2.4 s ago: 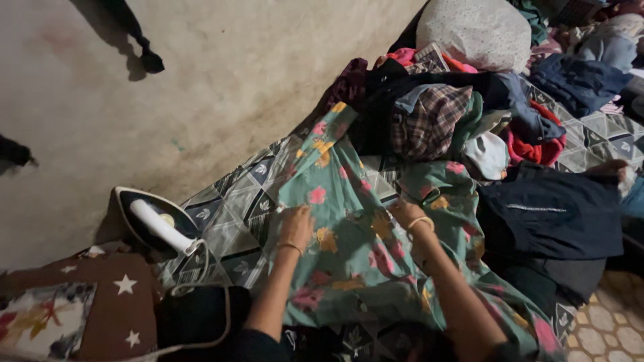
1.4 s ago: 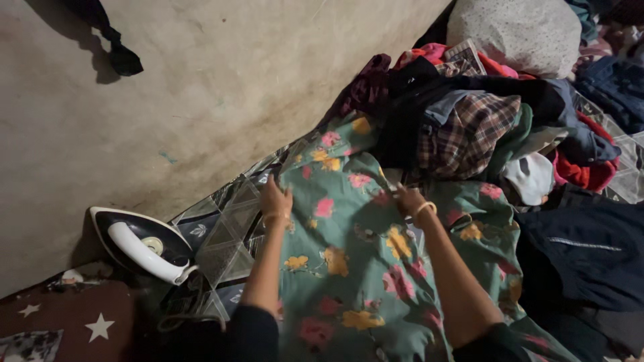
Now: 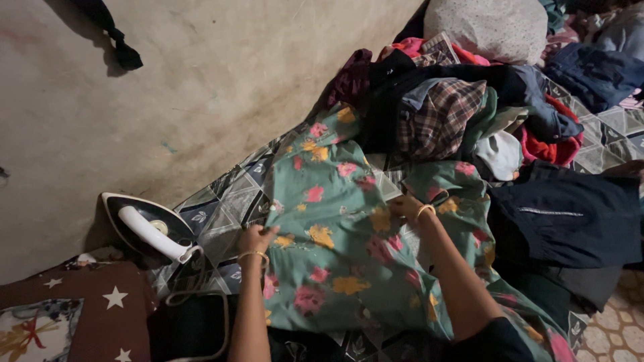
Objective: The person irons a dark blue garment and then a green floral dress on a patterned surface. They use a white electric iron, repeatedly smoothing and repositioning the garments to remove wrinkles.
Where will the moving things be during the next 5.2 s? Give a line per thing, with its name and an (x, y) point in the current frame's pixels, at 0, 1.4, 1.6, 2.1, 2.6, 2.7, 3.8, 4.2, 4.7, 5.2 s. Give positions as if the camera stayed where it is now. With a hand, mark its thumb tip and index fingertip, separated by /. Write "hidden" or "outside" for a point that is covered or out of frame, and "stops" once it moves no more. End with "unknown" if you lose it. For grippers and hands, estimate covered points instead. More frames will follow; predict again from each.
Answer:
white and black electric iron: (151, 229) (151, 229) (151, 229) (151, 229) (151, 229) (151, 229) (146, 223) (283, 220) (314, 250) (298, 253)
left hand: (274, 229)/(262, 233) (277, 242)/(277, 242) (326, 247)/(323, 229) (288, 171)/(279, 171) (315, 229)/(301, 207) (315, 255)/(287, 233) (183, 223)/(150, 225) (283, 207)/(277, 203) (276, 211)/(274, 214) (247, 201)/(243, 194)
right hand: (387, 206)/(383, 206) (392, 228)/(395, 223) (345, 248)/(340, 227) (376, 174)/(385, 169) (333, 222)/(338, 203) (346, 255)/(355, 232) (357, 283)/(370, 255) (360, 284)/(371, 257) (338, 248)/(345, 233) (295, 239)/(298, 218)

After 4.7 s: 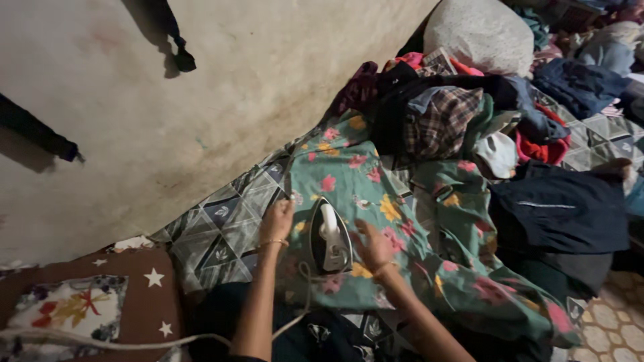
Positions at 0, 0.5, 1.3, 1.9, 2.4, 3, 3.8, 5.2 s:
white and black electric iron: (330, 237) (315, 242) (316, 219) (323, 224) (353, 215) (401, 226) (415, 217) (383, 184)
left hand: (294, 204)/(291, 208) (271, 192)/(266, 187) (280, 203)/(274, 200) (293, 219)/(293, 204) (291, 233)/(294, 209) (297, 232)/(295, 209) (300, 217)/(285, 200) (290, 209)/(279, 196)
right hand: (352, 235)/(358, 222) (312, 229)/(314, 210) (311, 205)/(312, 190) (324, 210)/(321, 200) (355, 203)/(352, 189) (402, 216)/(406, 199) (424, 203)/(429, 191) (383, 170)/(389, 158)

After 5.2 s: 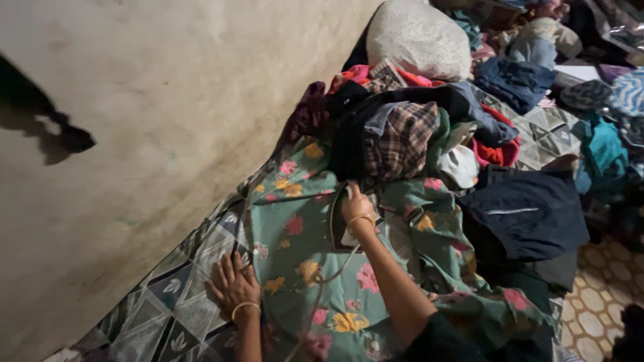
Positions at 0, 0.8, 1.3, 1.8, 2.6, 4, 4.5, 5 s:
white and black electric iron: (349, 215) (330, 216) (309, 278) (285, 229) (250, 229) (324, 249) (384, 278) (375, 276)
left hand: (248, 264)/(234, 251) (248, 263)/(232, 250) (224, 267)/(206, 258) (219, 267)/(201, 260) (203, 270)/(191, 265) (208, 266)/(203, 259) (209, 262)/(204, 256) (275, 277)/(268, 277)
right hand: (347, 200)/(351, 185) (329, 202)/(332, 186) (308, 266)/(303, 245) (281, 220)/(277, 198) (244, 219)/(242, 200) (328, 235)/(327, 217) (386, 265)/(388, 245) (357, 272)/(366, 247)

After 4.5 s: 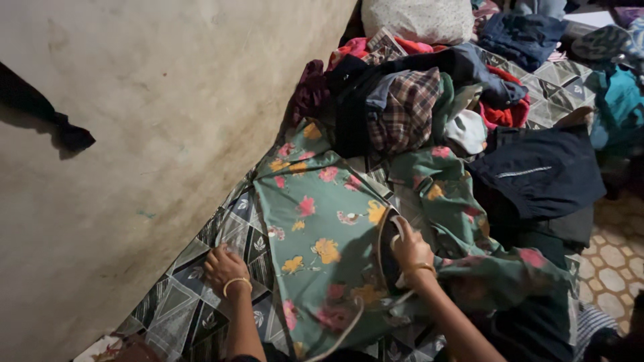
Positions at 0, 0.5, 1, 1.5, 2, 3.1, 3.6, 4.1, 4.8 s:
green floral dress: (364, 249) (364, 249) (364, 249) (364, 249) (358, 255) (421, 358) (404, 313) (399, 306) (395, 319)
white and black electric iron: (397, 249) (391, 253) (205, 284) (151, 288) (142, 294) (152, 288) stops
left hand: (228, 251)/(223, 245) (292, 259)/(285, 260) (232, 281)/(219, 272) (182, 278)/(171, 279) (193, 272)/(175, 271) (305, 359)/(287, 360) (348, 232)/(345, 233) (345, 230)/(340, 229) (301, 243)/(310, 221)
right hand: (399, 238)/(399, 218) (370, 246)/(377, 221) (310, 293)/(313, 254) (382, 237)/(386, 225) (386, 224)/(390, 214) (447, 297)/(441, 286) (399, 283)/(391, 264) (371, 215)/(359, 206) (354, 193)/(348, 187)

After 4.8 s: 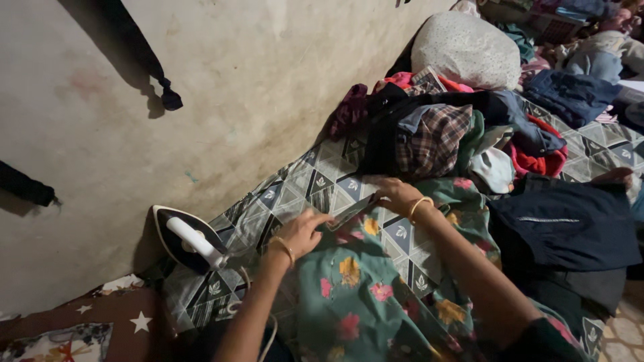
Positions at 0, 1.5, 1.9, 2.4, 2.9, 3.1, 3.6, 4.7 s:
green floral dress: (387, 317) (366, 295) (366, 299) (378, 310) (388, 317) stops
white and black electric iron: (190, 239) (190, 239) (190, 239) (190, 239) (184, 244) (235, 251) (378, 272) (358, 236)
left hand: (319, 233)/(331, 217) (313, 247)/(302, 222) (314, 243)/(301, 224) (328, 286)/(304, 253) (217, 232)/(193, 234) (245, 225)/(236, 227) (374, 254)/(377, 253) (287, 241)/(283, 232)
right hand: (376, 204)/(372, 199) (300, 252)/(298, 224) (341, 214)/(352, 197) (377, 270)/(394, 246) (405, 276)/(410, 258) (408, 278)/(410, 261) (375, 254)/(385, 242) (365, 233)/(368, 213)

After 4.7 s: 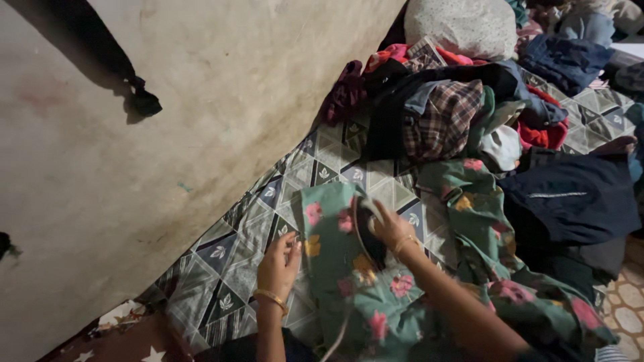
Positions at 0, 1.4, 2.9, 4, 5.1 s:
white and black electric iron: (370, 229) (331, 245) (313, 220) (387, 262) (404, 283)
left hand: (298, 245)/(291, 234) (289, 243)/(281, 237) (287, 241)/(281, 237) (318, 259)/(292, 237) (318, 271)/(296, 267)
right hand: (374, 223)/(376, 201) (336, 233)/(339, 212) (317, 206)/(320, 188) (388, 250)/(391, 229) (399, 260)/(402, 238)

